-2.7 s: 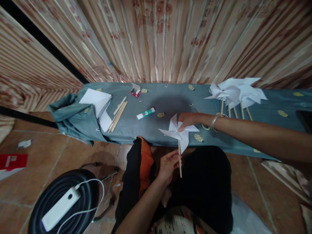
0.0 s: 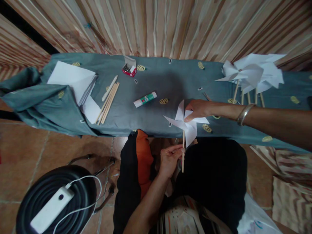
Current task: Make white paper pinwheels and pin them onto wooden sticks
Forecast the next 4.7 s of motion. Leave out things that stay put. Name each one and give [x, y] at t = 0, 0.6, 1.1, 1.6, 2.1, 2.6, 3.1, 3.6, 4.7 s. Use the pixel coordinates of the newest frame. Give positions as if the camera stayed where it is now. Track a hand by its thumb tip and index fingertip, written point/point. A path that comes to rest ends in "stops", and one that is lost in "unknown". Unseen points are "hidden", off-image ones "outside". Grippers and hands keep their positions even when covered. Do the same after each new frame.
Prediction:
white paper pinwheel on a wooden stick: [185, 123] [186, 123] [185, 115] [192, 89] [186, 91] [175, 86] [174, 82] [180, 78] [188, 82]
left hand: [187, 148]/[184, 146] [188, 150]/[184, 147] [188, 150]/[182, 144] [193, 135]/[184, 127] [187, 125]/[181, 119] [182, 120]/[177, 116] [180, 122]/[175, 116] [181, 123]/[174, 120] [183, 123]/[178, 121]
right hand: [185, 121]/[190, 119] [185, 122]/[190, 120] [204, 101]/[202, 95] [203, 113]/[199, 98] [197, 107]/[191, 106] [191, 113]/[184, 118] [173, 132]/[173, 136] [192, 115]/[189, 116] [196, 110]/[189, 115]

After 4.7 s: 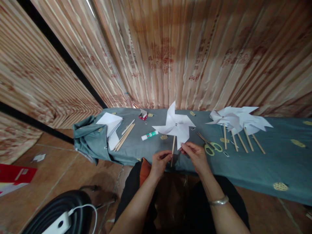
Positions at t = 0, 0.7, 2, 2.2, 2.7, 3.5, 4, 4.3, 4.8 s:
white paper pinwheel on a wooden stick: [176, 125] [181, 129] [178, 126] [176, 127] [181, 131] [177, 127] [180, 128] [178, 127] [183, 131]
right hand: [181, 144]/[180, 149] [204, 136]/[204, 135] [175, 147]/[175, 150] [181, 149]/[181, 154] [206, 139]/[204, 137] [186, 147]/[186, 148] [175, 150]/[176, 152] [185, 149]/[186, 152] [202, 141]/[203, 140]

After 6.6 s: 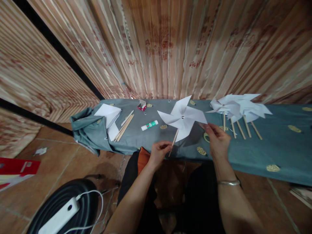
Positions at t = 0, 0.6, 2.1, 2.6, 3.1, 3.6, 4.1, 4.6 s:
right hand: [205, 126]/[204, 126] [208, 123]/[208, 122] [186, 131]/[189, 126] [187, 133]/[188, 134] [199, 127]/[200, 127] [188, 132]/[189, 133] [179, 135]/[180, 137] [174, 137]/[176, 143]

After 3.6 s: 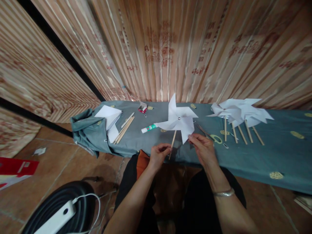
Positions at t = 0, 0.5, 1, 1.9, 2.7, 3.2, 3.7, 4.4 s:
left hand: [174, 149]/[172, 148] [175, 149]/[173, 148] [176, 149]/[174, 148] [182, 152]/[181, 150] [177, 152]/[177, 153] [175, 151]/[176, 151] stops
right hand: [188, 136]/[189, 137] [179, 139]/[180, 141] [175, 141]/[177, 147] [178, 143]/[178, 145] [202, 123]/[202, 120] [190, 128]/[193, 131] [184, 133]/[185, 136] [172, 145]/[173, 148]

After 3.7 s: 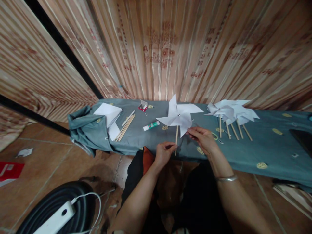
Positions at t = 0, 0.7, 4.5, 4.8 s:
white paper pinwheel on a wooden stick: [178, 116] [179, 116] [227, 112] [227, 112]
square sheet of white paper: [108, 111] [108, 111] [120, 96] [167, 108]
left hand: [177, 146]/[177, 147] [178, 146]/[179, 147] [191, 164]/[193, 169] [192, 162]/[194, 164]
right hand: [187, 129]/[187, 133] [175, 141]/[175, 144] [137, 93]/[137, 97] [181, 113]/[185, 115]

